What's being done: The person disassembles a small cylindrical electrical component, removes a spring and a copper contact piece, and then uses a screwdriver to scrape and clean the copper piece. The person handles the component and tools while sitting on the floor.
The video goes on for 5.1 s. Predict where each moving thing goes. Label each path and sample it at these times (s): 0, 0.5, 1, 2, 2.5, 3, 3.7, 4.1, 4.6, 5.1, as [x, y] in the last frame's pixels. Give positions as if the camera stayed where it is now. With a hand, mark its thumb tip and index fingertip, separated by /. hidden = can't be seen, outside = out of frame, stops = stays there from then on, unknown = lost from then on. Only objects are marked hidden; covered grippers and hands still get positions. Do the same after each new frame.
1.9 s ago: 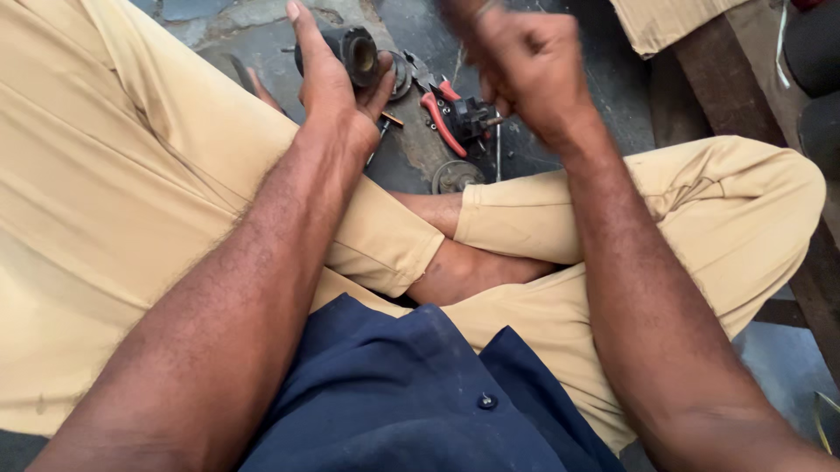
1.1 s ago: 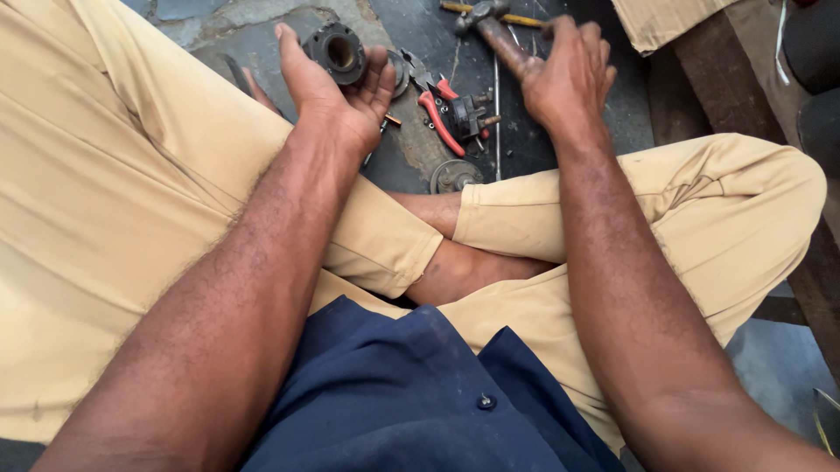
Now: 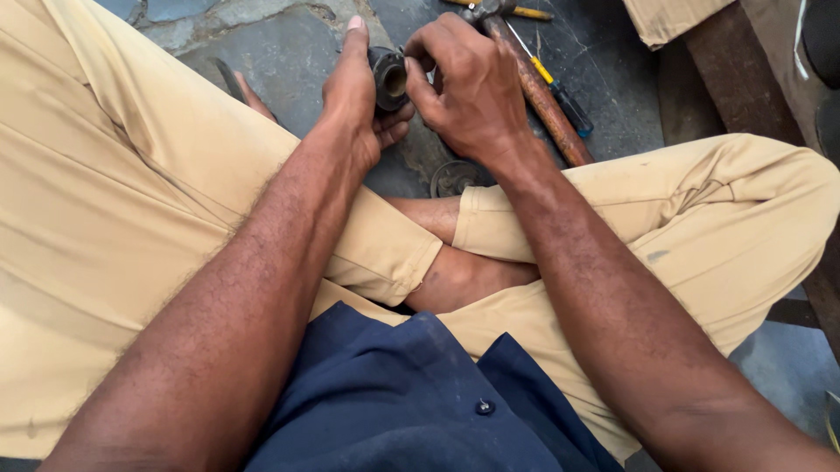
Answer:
black cylindrical housing: [387, 77] [390, 78] [336, 68] [376, 58] [412, 108] [412, 112] [413, 119] stops
red-handled pliers: [430, 90] [430, 90] [430, 90] [430, 90] [430, 90] [430, 90] [431, 88] [444, 93] [449, 89] outside
metal rod with copper contact: [382, 126] [382, 126] [382, 126] [458, 59] [502, 21] [466, 37] [388, 11] [402, 29] [416, 42] [450, 55]
small coil spring: hidden hidden hidden hidden [501, 24] [465, 46] [384, 24] [392, 39] [402, 49] [435, 63]
black terminal cap: [467, 121] [467, 121] [467, 121] [467, 121] [467, 121] [467, 121] hidden hidden [477, 146] [465, 162]
left hand: [354, 20]/[398, 67] [354, 28]/[399, 75] [307, 23]/[343, 69] [407, 62]/[365, 57] [421, 131]/[384, 93] [474, 74]/[448, 30] [367, 6]/[387, 31] [369, 16]/[391, 48] [383, 27]/[405, 60] [420, 40]/[439, 60]
right hand: [412, 65]/[419, 55] [423, 64]/[434, 49] [410, 126]/[388, 92] [458, 26]/[463, 21] [512, 5]/outside [473, 17]/[469, 10] [434, 107]/[442, 83] [443, 140]/[471, 89] [457, 93]/[475, 100] outside

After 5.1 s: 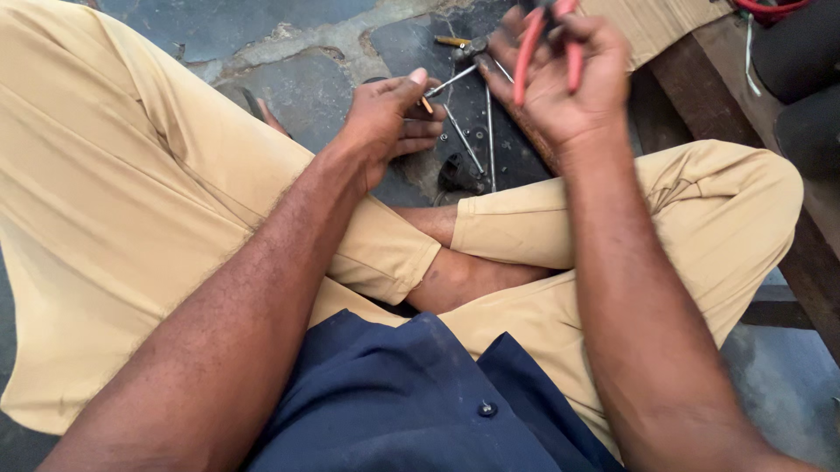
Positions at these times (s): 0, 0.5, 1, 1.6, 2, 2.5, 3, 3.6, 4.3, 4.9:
red-handled pliers: [547, 20] [514, 112] [486, 130] [512, 72] [529, 72] [524, 77] [518, 78] [489, 81] [483, 91] [466, 93]
metal rod with copper contact: [445, 85] [435, 57] [443, 114] [467, 103] [464, 111] [461, 106] [454, 109] [437, 103] [404, 74] [395, 64]
small coil spring: [432, 93] hidden hidden [444, 105] [441, 113] [443, 107] hidden hidden hidden hidden
left hand: [418, 74]/[435, 91] [418, 64]/[420, 70] [420, 102]/[417, 116] [435, 88]/[454, 94] [435, 94]/[448, 101] [436, 93]/[443, 98] [446, 100]/[442, 109] [443, 89]/[442, 96] [404, 73]/[411, 86] [393, 66]/[399, 64]
right hand: [565, 33]/[550, 31] [496, 132]/[488, 130] [517, 150]/[483, 110] [496, 87]/[484, 87] [500, 78]/[491, 87] [491, 94]/[486, 99] [478, 111]/[486, 96] [444, 127]/[460, 105] [454, 113]/[455, 119] [439, 119]/[444, 127]

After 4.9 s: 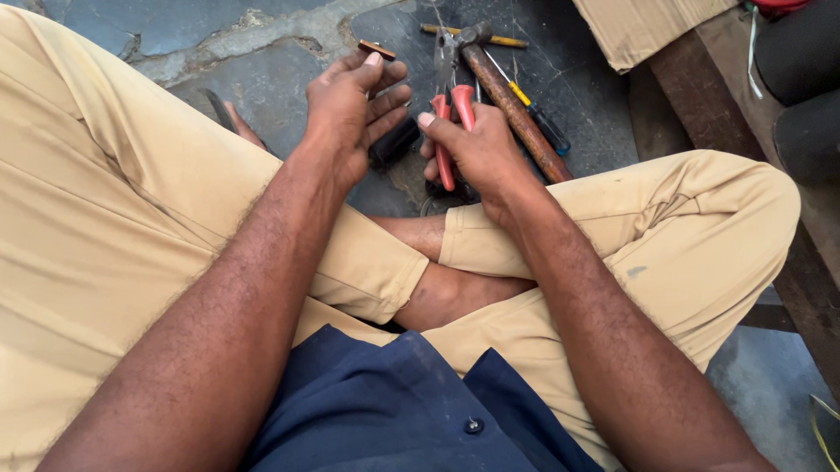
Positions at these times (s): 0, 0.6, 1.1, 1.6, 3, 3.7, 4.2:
red-handled pliers: [450, 92] [440, 96] [439, 95] [449, 94] [422, 116] [413, 119] [413, 119]
metal rod with copper contact: [375, 55] [363, 75] [342, 53] [349, 82] [364, 79] [350, 65] [328, 60]
left hand: [374, 58]/[380, 55] [364, 50]/[372, 59] [339, 44]/[352, 49] [334, 45]/[347, 47] [350, 51]/[352, 45] [343, 32]/[348, 58] [324, 48]/[336, 69]
right hand: [422, 117]/[428, 125] [414, 125]/[422, 135] [414, 124]/[423, 132] [426, 125]/[435, 127] [420, 141]/[419, 130] [416, 144]/[414, 128] [415, 144]/[411, 137]

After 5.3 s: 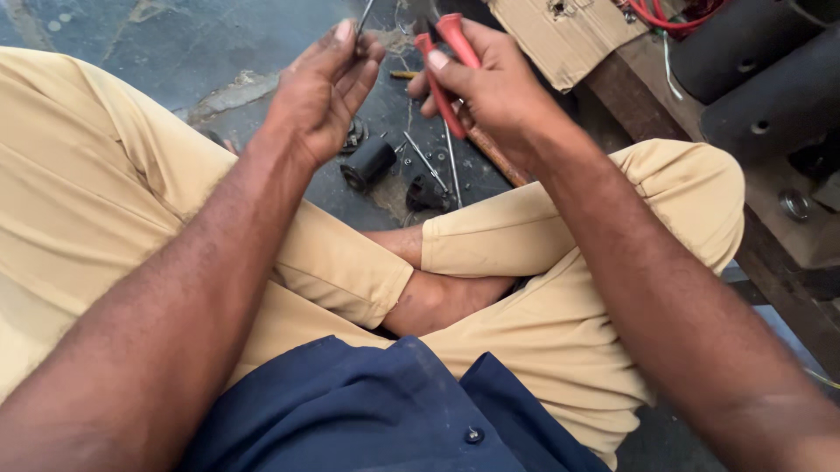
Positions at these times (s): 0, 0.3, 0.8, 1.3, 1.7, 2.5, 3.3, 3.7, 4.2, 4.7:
red-handled pliers: [436, 31] [428, 119] [410, 124] [406, 130] [407, 130] [427, 138] [419, 151] [393, 172] [420, 141] [424, 128]
metal rod with copper contact: [364, 20] [367, 42] [382, 64] [384, 66] [385, 69] [387, 83] [374, 126] [377, 121] [366, 117] [350, 116]
left hand: [346, 31]/[357, 33] [353, 61]/[354, 57] [358, 76]/[361, 74] [358, 76]/[361, 82] [358, 78]/[364, 82] [382, 97]/[394, 98] [378, 111]/[393, 133] [364, 93]/[383, 117] [362, 110]/[371, 120] [332, 82]/[364, 108]
right hand: [440, 63]/[428, 58] [424, 136]/[415, 137] [418, 140]/[409, 143] [412, 143]/[405, 150] [413, 143]/[406, 151] [420, 153]/[432, 166] [448, 173]/[431, 141] [403, 189]/[401, 172] [459, 168]/[459, 153] [438, 155]/[434, 128]

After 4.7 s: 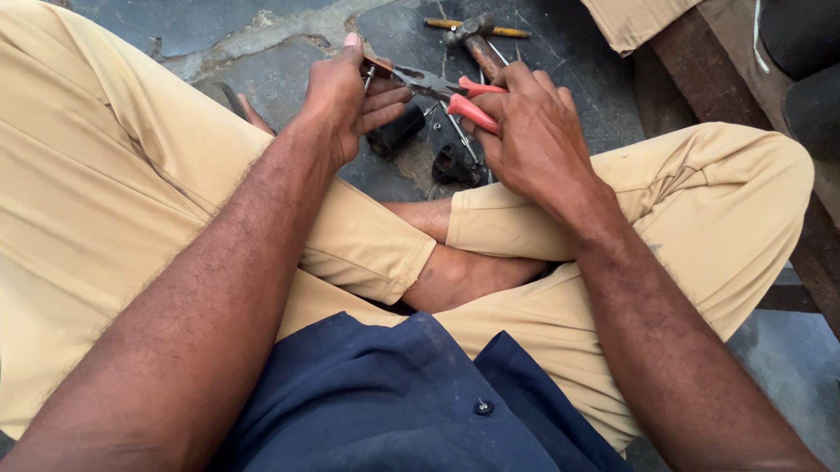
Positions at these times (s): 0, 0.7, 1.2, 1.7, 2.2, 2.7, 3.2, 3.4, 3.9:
red-handled pliers: [453, 93] [446, 96] [443, 108] [438, 109] [448, 101] [448, 103] [491, 64] [487, 92] hidden
metal rod with copper contact: [369, 76] [383, 78] [393, 75] [394, 63] [369, 74] [356, 74] [359, 75] [359, 73] [401, 103]
small coil spring: hidden hidden hidden hidden hidden [361, 61] [361, 66] [363, 63] [410, 94]
left hand: [350, 35]/[385, 67] [375, 35]/[398, 65] [388, 42]/[408, 71] [383, 30]/[407, 69] [345, 35]/[388, 64] [333, 32]/[378, 43] [340, 35]/[379, 50] [345, 34]/[384, 51] [407, 51]/[438, 78]
right hand: [466, 125]/[464, 94] [462, 130]/[462, 95] [442, 135]/[464, 112] [433, 133]/[474, 156] [443, 124]/[478, 152] [442, 125]/[472, 153] [477, 89]/[504, 90] [479, 114]/[503, 87] [420, 100]/[420, 64]

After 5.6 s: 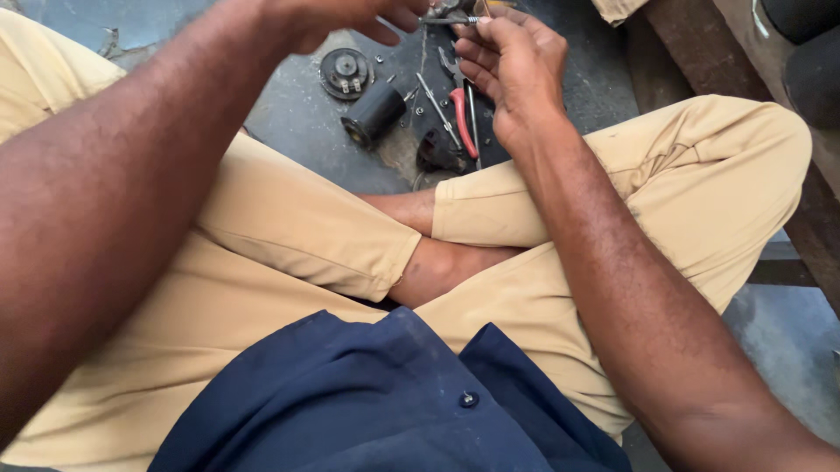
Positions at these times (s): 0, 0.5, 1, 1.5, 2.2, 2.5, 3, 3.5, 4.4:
metal rod with copper contact: [453, 21] [435, 37] [465, 21] [474, 22] [464, 25] [423, 98] [432, 93] [429, 73] [445, 69]
small coil spring: [471, 21] [437, 37] [420, 11] hidden hidden hidden hidden hidden hidden
left hand: outside/[412, 7] [435, 48]/[433, 27] [401, 16]/[396, 24] [390, 68]/[387, 56] [401, 44]/[387, 32] [406, 19]/[430, 62] [425, 60]/[426, 65] [415, 61]/[406, 61] [417, 50]/[432, 56]
right hand: [488, 24]/[482, 13] [455, 41]/[450, 31] [507, 20]/[501, 28] [517, 20]/[511, 26] [506, 19]/[501, 27] [451, 56]/[443, 58] [441, 41]/[440, 67] [437, 88]/[435, 85] [452, 74]/[450, 64]

